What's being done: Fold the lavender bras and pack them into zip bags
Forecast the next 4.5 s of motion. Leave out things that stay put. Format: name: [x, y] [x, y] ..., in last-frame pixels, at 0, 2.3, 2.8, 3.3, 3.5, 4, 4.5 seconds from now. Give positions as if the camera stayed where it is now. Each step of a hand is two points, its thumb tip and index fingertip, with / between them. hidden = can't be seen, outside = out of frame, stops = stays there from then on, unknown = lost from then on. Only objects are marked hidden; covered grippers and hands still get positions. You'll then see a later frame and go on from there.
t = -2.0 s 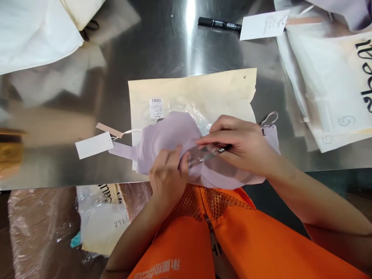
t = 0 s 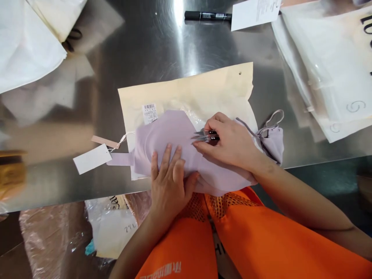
black thread snips: [206, 136] [336, 146] [242, 140] [193, 133] [204, 129] [241, 140] [242, 154]
right hand: [194, 142]/[205, 135] [282, 141]/[320, 151] [214, 147]/[242, 147] [178, 142]/[194, 136] [179, 149]/[207, 136] [203, 153]/[241, 150] [202, 160]/[239, 162]

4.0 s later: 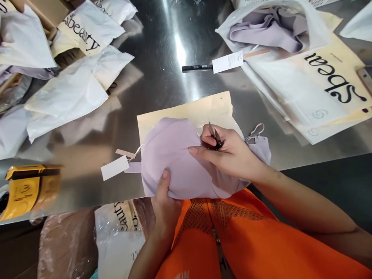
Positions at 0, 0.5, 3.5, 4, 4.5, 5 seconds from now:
lavender bra with hang tags: [195, 161] [195, 163] [197, 164] [194, 166] [197, 166] [197, 171]
black thread snips: [215, 138] [217, 147] [218, 175] [198, 145] [187, 148] [187, 156]
left hand: [175, 175]/[167, 168] [185, 171]/[173, 161] [174, 169]/[173, 161] [155, 173]/[152, 189] [180, 163]/[178, 159] [177, 163]/[179, 161]
right hand: [194, 148]/[216, 145] [193, 153]/[216, 152] [196, 165]/[194, 164] [189, 151]/[188, 154] [185, 157]/[182, 156] [193, 150]/[185, 154]

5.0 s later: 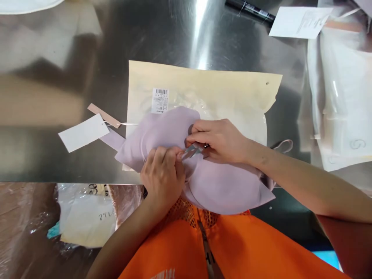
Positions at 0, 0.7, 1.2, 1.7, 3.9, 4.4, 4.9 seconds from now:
lavender bra with hang tags: [192, 161] [192, 157] [192, 160] [192, 160] [225, 139] [222, 141] [205, 152]
black thread snips: [194, 150] [197, 147] [202, 139] [201, 141] [227, 98] stops
left hand: [177, 154]/[180, 152] [178, 157]/[175, 152] [190, 160]/[172, 140] [185, 166]/[182, 153] [193, 170]/[194, 158] [115, 163]/[114, 166] unknown
right hand: [202, 143]/[189, 145] [198, 145]/[189, 143] [195, 154]/[190, 137] [195, 153]/[191, 136] [359, 158]/[341, 149] outside [312, 165]/[325, 156]

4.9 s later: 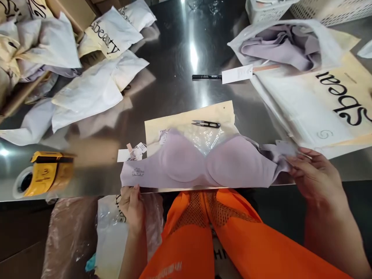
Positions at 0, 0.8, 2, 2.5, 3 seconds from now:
lavender bra with hang tags: [203, 164] [209, 168] [221, 162] [216, 167] [215, 163]
right hand: [286, 159]/[299, 150] [354, 179]/outside outside [331, 163]/[366, 161] [277, 187]/[282, 189]

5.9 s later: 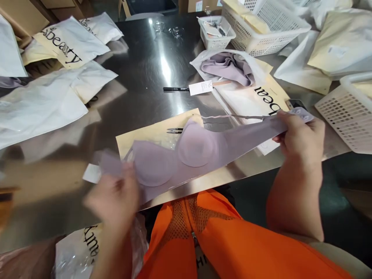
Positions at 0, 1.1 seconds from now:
lavender bra with hang tags: [180, 159] [173, 164]
right hand: [276, 114]/[282, 119] [172, 151]/[171, 143]

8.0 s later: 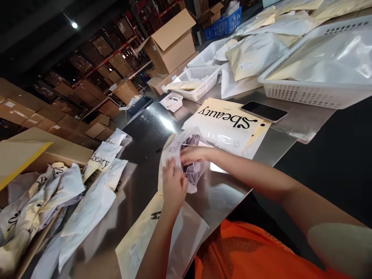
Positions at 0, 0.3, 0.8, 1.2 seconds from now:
lavender bra with hang tags: [191, 163] [192, 161] [183, 165] hidden
frosted zip bag containing a lavender bra: [183, 159] [180, 162] [179, 163] [159, 149]
white paper tag with handwriting: [215, 157] [206, 155] hidden hidden
left hand: [182, 175]/[184, 179] [200, 189]/[200, 186] [183, 186]/[188, 189] [125, 163]/[126, 166]
right hand: [180, 157]/[182, 158] [209, 165]/[205, 147] [171, 151]/[177, 156] [188, 133]/[184, 125]

